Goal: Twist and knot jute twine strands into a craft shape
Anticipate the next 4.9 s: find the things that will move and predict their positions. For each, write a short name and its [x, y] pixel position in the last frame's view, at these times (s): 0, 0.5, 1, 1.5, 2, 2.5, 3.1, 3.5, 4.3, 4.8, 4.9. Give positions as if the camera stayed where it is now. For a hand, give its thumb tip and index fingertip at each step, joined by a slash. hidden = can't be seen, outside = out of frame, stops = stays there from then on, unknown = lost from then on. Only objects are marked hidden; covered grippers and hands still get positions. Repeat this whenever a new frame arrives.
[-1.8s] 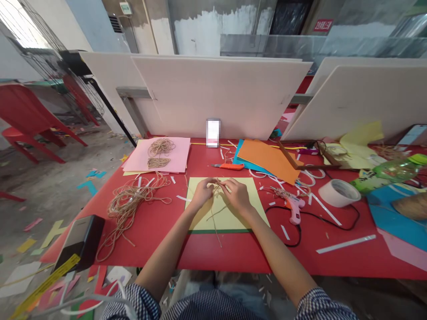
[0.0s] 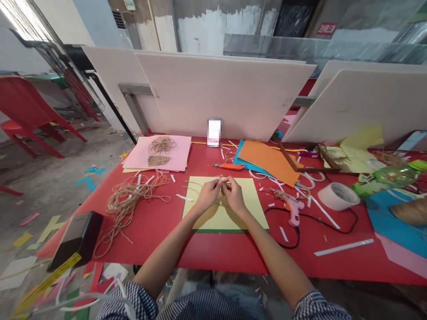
left hand: [222, 180]/[222, 190] [222, 177]/[217, 189] [222, 179]/[218, 188] [216, 177]/[214, 186] [220, 178]/[216, 187] [218, 185]/[217, 191] [218, 187]/[220, 191] [215, 182]/[218, 185] [219, 185]/[219, 188] [184, 172]/[187, 174] [181, 172]/[183, 173]
right hand: [220, 181]/[223, 186] [220, 183]/[221, 182] [221, 184]/[224, 180] [215, 188]/[216, 197] [221, 185]/[223, 182] [221, 184]/[223, 190] [220, 185]/[223, 191] [221, 186]/[220, 190] [220, 181]/[222, 189] [234, 174]/[234, 182] [233, 174]/[234, 183]

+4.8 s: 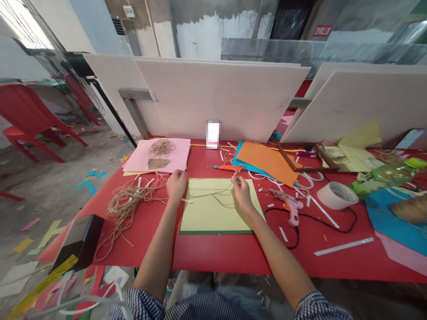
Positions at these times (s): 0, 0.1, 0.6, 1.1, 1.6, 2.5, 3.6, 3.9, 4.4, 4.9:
jute twine strands being braided: [223, 190] [224, 190] [219, 192] [217, 193] [216, 191] [212, 189] [219, 190] stops
left hand: [184, 174]/[186, 176] [181, 174]/[182, 175] [220, 185]/[219, 196] [219, 185]/[216, 196] [218, 179]/[216, 192] [216, 176]/[213, 186] [220, 184]/[218, 191] [218, 187]/[218, 193] [220, 187]/[219, 190] [218, 187]/[219, 188]
right hand: [233, 176]/[233, 184] [232, 176]/[233, 184] [220, 187]/[221, 192] [217, 189]/[218, 197] [217, 188]/[224, 195] [210, 193]/[210, 196] [220, 183]/[220, 186] [221, 185]/[223, 194] [220, 188]/[221, 194] [220, 183]/[223, 194]

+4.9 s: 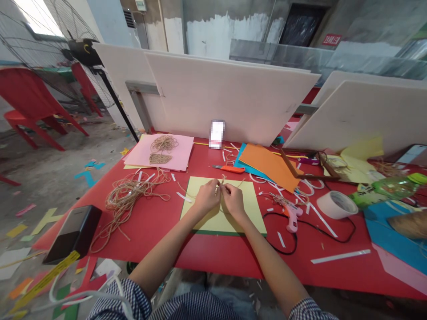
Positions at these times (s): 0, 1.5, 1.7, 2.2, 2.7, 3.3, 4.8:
left hand: [218, 187]/[220, 188] [221, 181]/[213, 191] [222, 182]/[215, 191] [221, 183]/[217, 192] [219, 176]/[214, 187] [221, 187]/[219, 193] [222, 190]/[221, 183]
right hand: [221, 184]/[224, 195] [218, 190]/[223, 195] [219, 190]/[225, 195] [227, 183]/[232, 192] [215, 190]/[216, 191] [224, 184]/[226, 191] [229, 180]/[227, 187]

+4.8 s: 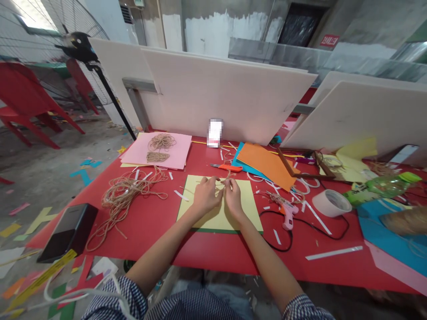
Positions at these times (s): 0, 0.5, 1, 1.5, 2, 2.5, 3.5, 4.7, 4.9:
jute twine strands being braided: [223, 188] [219, 190] [218, 188] [215, 188] [216, 189] [216, 190] [214, 191] [216, 190] [218, 190]
left hand: [220, 188]/[218, 181] [189, 170]/[192, 170] [220, 182]/[220, 189] [218, 181]/[218, 190] [220, 181]/[215, 192] [221, 184]/[214, 193] [218, 181]/[212, 190] [215, 186]/[217, 191] [215, 186]/[218, 188]
right hand: [226, 178]/[224, 185] [226, 177]/[227, 184] [218, 183]/[218, 185] [217, 185]/[219, 181] [217, 190]/[219, 185] [217, 188]/[219, 186] [216, 188]/[220, 183] [218, 185]/[217, 190] [219, 184]/[220, 192]

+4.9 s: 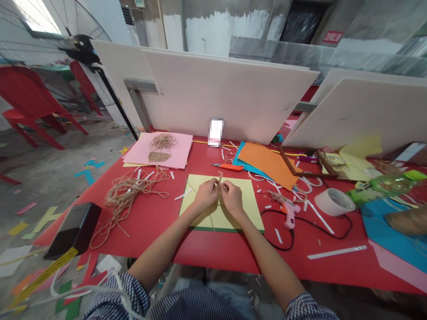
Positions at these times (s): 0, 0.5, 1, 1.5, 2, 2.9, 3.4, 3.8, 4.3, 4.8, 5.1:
jute twine strands being braided: [219, 189] [222, 191] [220, 186] [214, 190] [214, 190] [204, 187] [216, 187] stops
left hand: [216, 185]/[219, 187] [209, 179]/[212, 178] [212, 176]/[213, 183] [216, 182]/[213, 193] [215, 174]/[214, 187] [209, 173]/[206, 179] [220, 182]/[216, 191] [218, 184]/[214, 191] [217, 186]/[216, 193] [215, 189]/[216, 194] [213, 184]/[219, 184]
right hand: [220, 183]/[221, 191] [228, 176]/[228, 185] [221, 180]/[224, 189] [214, 189]/[216, 194] [216, 187]/[222, 192] [198, 205]/[199, 208] [217, 182]/[220, 185] [218, 185]/[220, 189] [219, 185]/[221, 192] [219, 190]/[219, 195] [219, 188]/[217, 190]

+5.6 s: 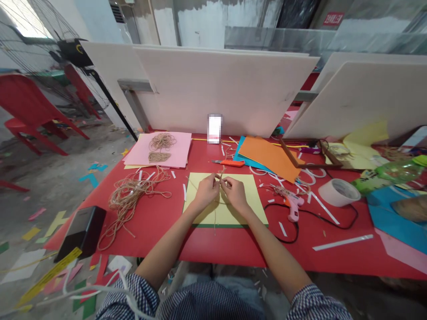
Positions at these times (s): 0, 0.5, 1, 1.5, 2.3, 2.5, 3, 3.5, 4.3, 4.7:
left hand: [216, 182]/[221, 180] [219, 184]/[221, 175] [187, 173]/[187, 174] [220, 178]/[221, 187] [220, 176]/[215, 186] [222, 180]/[216, 187] [219, 175]/[216, 184] [220, 175]/[215, 185] [216, 179]/[220, 182] [220, 182]/[220, 186]
right hand: [220, 180]/[219, 186] [222, 177]/[223, 184] [226, 175]/[229, 183] [220, 180]/[223, 187] [217, 184]/[223, 190] [217, 185]/[223, 190] [216, 183]/[216, 188] [219, 182]/[223, 177] [220, 184]/[224, 192] [221, 182]/[222, 187]

